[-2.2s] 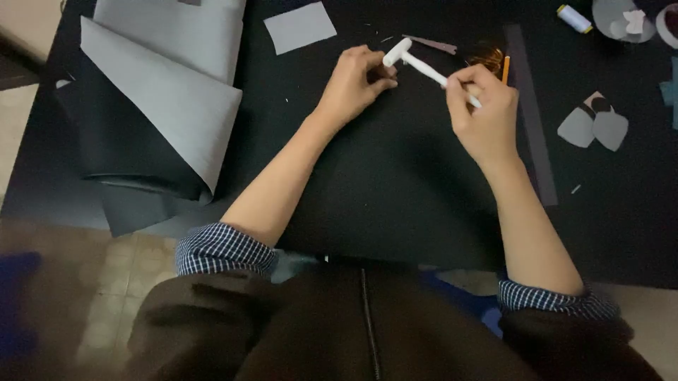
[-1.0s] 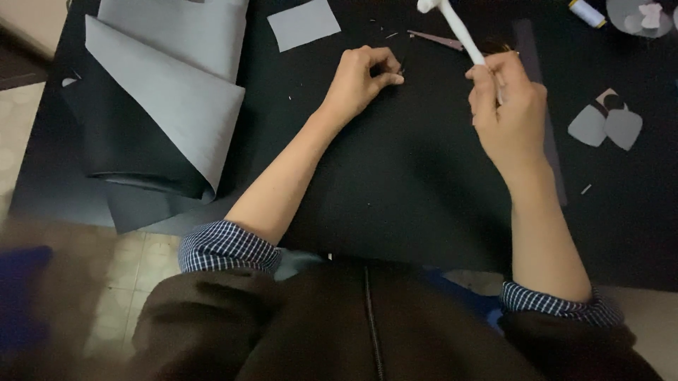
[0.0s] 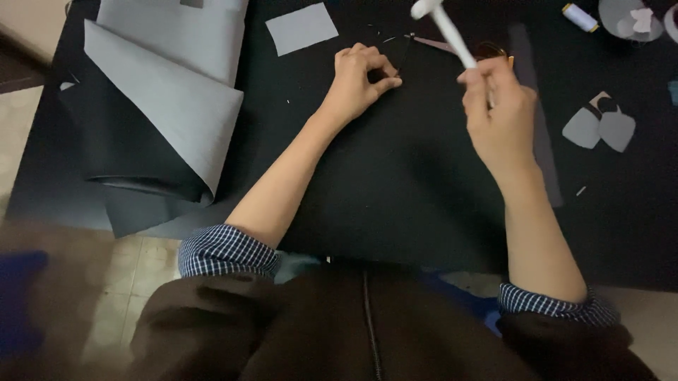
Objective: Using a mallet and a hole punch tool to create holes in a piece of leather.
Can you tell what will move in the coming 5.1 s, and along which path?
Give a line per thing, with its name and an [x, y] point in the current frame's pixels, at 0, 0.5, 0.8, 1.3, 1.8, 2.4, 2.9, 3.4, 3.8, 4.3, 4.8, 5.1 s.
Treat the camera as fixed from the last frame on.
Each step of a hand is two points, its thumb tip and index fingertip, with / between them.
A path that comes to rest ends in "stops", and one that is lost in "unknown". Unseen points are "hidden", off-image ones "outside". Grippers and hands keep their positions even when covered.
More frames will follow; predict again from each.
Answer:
white mallet: [449, 32] [445, 35] [437, 46] [457, 29] [464, 25] [460, 28] [440, 47] [551, 49] [430, 107] [436, 111] [430, 116] [453, 100]
dark metal hole punch: [406, 57] [403, 59] [403, 61] [402, 59] [402, 58] [404, 61] [404, 61] [432, 96] [428, 99] [423, 102] [429, 109] [432, 113]
small black leather piece: [406, 84] [404, 85] [404, 86] [403, 84] [403, 84] [403, 85] [403, 87] [427, 116] hidden hidden hidden [424, 119]
left hand: [402, 81]/[395, 81] [402, 85]/[397, 81] [402, 85]/[395, 84] [401, 84]/[395, 81] [400, 85]/[394, 80] [401, 86]/[395, 82] [401, 87]/[396, 81] [425, 118]/[421, 117] [422, 124]/[418, 117] [412, 127]/[418, 113] stops
right hand: [467, 76]/[463, 80] [465, 78]/[461, 77] [459, 84]/[453, 88] [479, 76]/[459, 94] [490, 72]/[473, 80] [489, 72]/[469, 83] [473, 76]/[458, 89] [491, 71]/[495, 66] [428, 92]/[439, 104] [428, 100]/[438, 113] [432, 97]/[442, 118] [444, 88]/[436, 106]

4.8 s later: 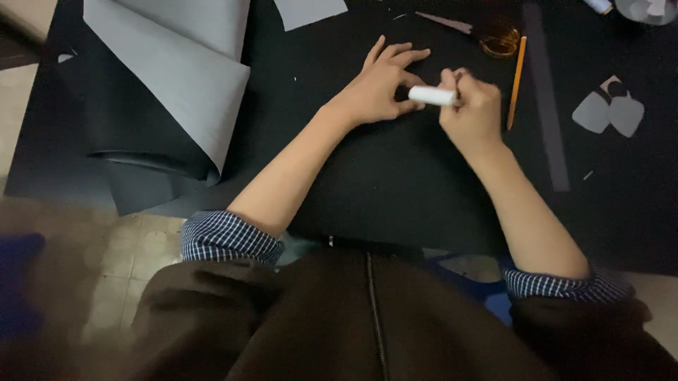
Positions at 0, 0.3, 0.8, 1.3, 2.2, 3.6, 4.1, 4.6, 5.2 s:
white mallet: [440, 97] [464, 81] [436, 106] [424, 115] [436, 95] [510, 48] [487, 60] [486, 61] [460, 84]
dark metal hole punch: [439, 90] [442, 94] hidden hidden [456, 73] [459, 85] [455, 90] [456, 89] [448, 94]
right hand: [443, 77]/[452, 99] [456, 68]/[446, 87] [442, 77]/[442, 94] [428, 99]/[433, 93] [438, 79]/[438, 94] [488, 50]/[459, 81] [474, 57]/[455, 84] [474, 59]/[456, 83] [454, 87]/[451, 92]

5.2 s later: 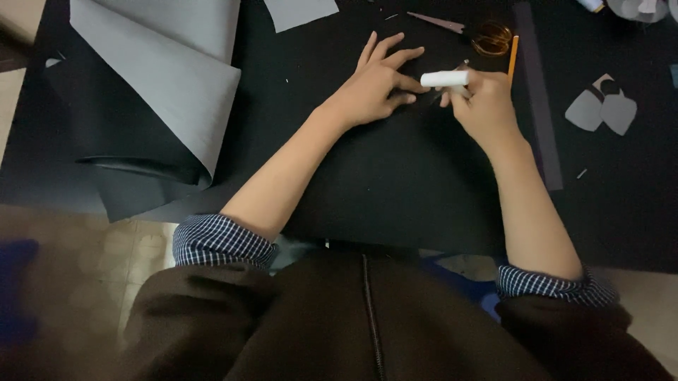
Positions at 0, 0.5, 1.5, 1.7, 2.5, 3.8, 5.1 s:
white mallet: [452, 84] [467, 73] [464, 72] [511, 49] [457, 21] [458, 22] [470, 19]
dark metal hole punch: [441, 94] [443, 91] [439, 82] [439, 59] [413, 47] stops
small black leather piece: [427, 99] [427, 99] [437, 101] [432, 89] [409, 71] stops
left hand: [411, 99]/[428, 90] [408, 93]/[428, 89] [439, 103]/[445, 84] [427, 92]/[434, 76] [405, 72]/[407, 61] stops
right hand: [447, 87]/[444, 92] [447, 77]/[444, 81] [443, 80]/[446, 62] [477, 54]/[481, 59] [465, 66]/[449, 58] [484, 64]/[472, 67] [500, 51]/[478, 67]

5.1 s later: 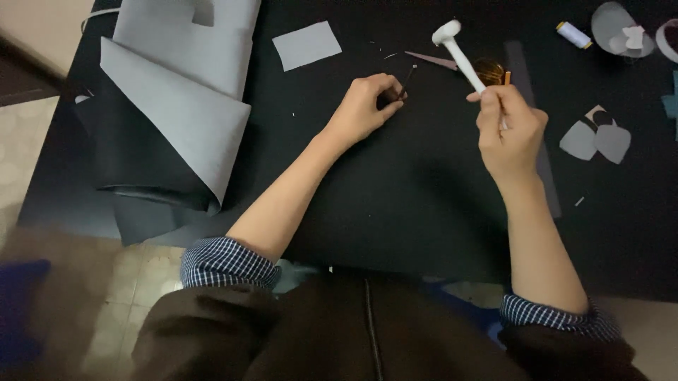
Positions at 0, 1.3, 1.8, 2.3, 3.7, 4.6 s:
white mallet: [462, 60] [444, 80] [466, 50] [477, 46] [452, 66] [437, 92]
right hand: [490, 89]/[471, 102] [465, 110]/[455, 101] [491, 96]/[478, 103] [498, 99]/[483, 99] [480, 103]/[473, 113] [471, 110]/[464, 120]

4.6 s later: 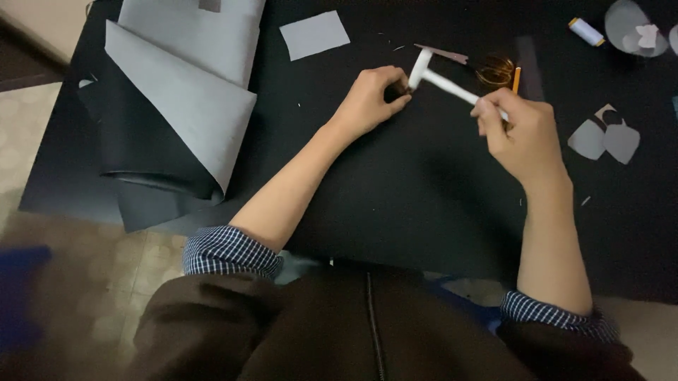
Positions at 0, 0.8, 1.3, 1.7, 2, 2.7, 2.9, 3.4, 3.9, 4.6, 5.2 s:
white mallet: [446, 86] [470, 60] [485, 49] [460, 68] [460, 71] [601, 76] [508, 93] [449, 121] [464, 118] [460, 115] [461, 122]
dark metal hole punch: [410, 87] [418, 77] [418, 76] [418, 74] [417, 75] [433, 95] [443, 102] [439, 123] [439, 124] [440, 124] [428, 125]
small black leather piece: [414, 99] [414, 99] [415, 99] [415, 99] [415, 100] [428, 118] [437, 124] [431, 127] [430, 130] [422, 120] [414, 99]
left hand: [409, 100]/[410, 91] [409, 98]/[409, 93] [410, 98]/[409, 92] [410, 99]/[411, 92] [410, 98]/[411, 94] [428, 120]/[426, 114] [434, 128]/[437, 120] [420, 127]/[431, 118] [418, 134]/[431, 125] [414, 127]/[427, 106] [401, 100]/[413, 91]
right hand: [481, 105]/[473, 115] [502, 97]/[491, 106] [501, 96]/[494, 104] [485, 101]/[480, 115] [483, 106]/[480, 114] [645, 78]/[643, 54] [486, 90]/[495, 68] [444, 111]/[442, 118] [453, 110]/[447, 115] [451, 112]/[443, 116] [436, 112]/[434, 130]

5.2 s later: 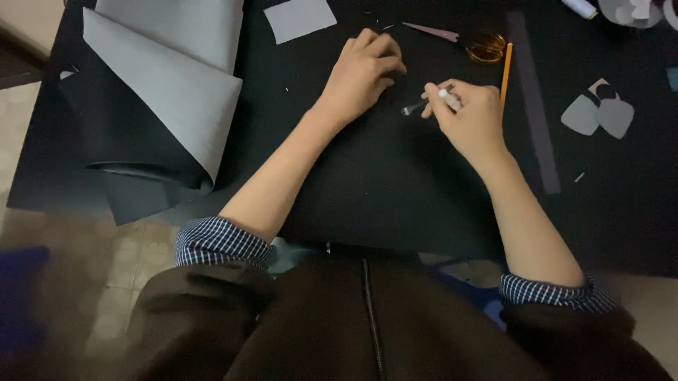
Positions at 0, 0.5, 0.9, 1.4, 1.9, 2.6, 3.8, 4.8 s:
white mallet: [450, 99] [449, 105] [438, 92] [426, 94] [424, 97] [425, 99] [432, 56] [428, 54]
dark metal hole punch: [417, 105] [419, 94] [419, 91] [415, 93] [416, 92] [417, 90] [391, 44] [393, 50]
small black leather piece: [403, 79] [406, 98] [406, 105] [404, 106] [404, 106] [407, 109] [396, 70] [397, 72]
left hand: [390, 81]/[402, 71] [400, 96]/[408, 79] [401, 103]/[414, 91] [400, 108]/[417, 90] [400, 107]/[418, 90] [417, 111]/[402, 103] [395, 68]/[381, 65] [394, 71]/[383, 68]
right hand: [425, 91]/[424, 109] [429, 89]/[423, 95] [424, 82]/[420, 89] [416, 92]/[414, 91] [416, 95]/[415, 90] [418, 96]/[415, 94] [465, 60]/[436, 70] [454, 80]/[444, 65]

